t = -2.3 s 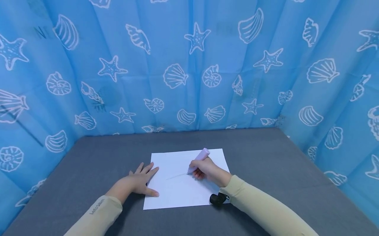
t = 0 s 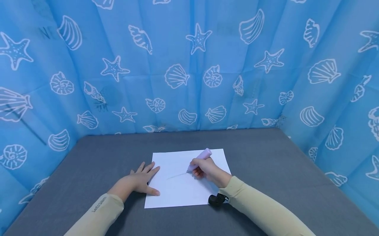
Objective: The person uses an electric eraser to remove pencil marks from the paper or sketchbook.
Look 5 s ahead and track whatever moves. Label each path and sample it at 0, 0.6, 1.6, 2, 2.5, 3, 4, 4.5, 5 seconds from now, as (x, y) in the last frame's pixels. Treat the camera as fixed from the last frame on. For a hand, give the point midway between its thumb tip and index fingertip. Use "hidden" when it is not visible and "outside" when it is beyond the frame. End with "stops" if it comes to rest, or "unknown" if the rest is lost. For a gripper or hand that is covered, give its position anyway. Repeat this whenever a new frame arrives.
light purple electric eraser: (200, 159) (198, 158) (198, 158) (196, 160) (199, 158) (196, 159) (194, 160) stops

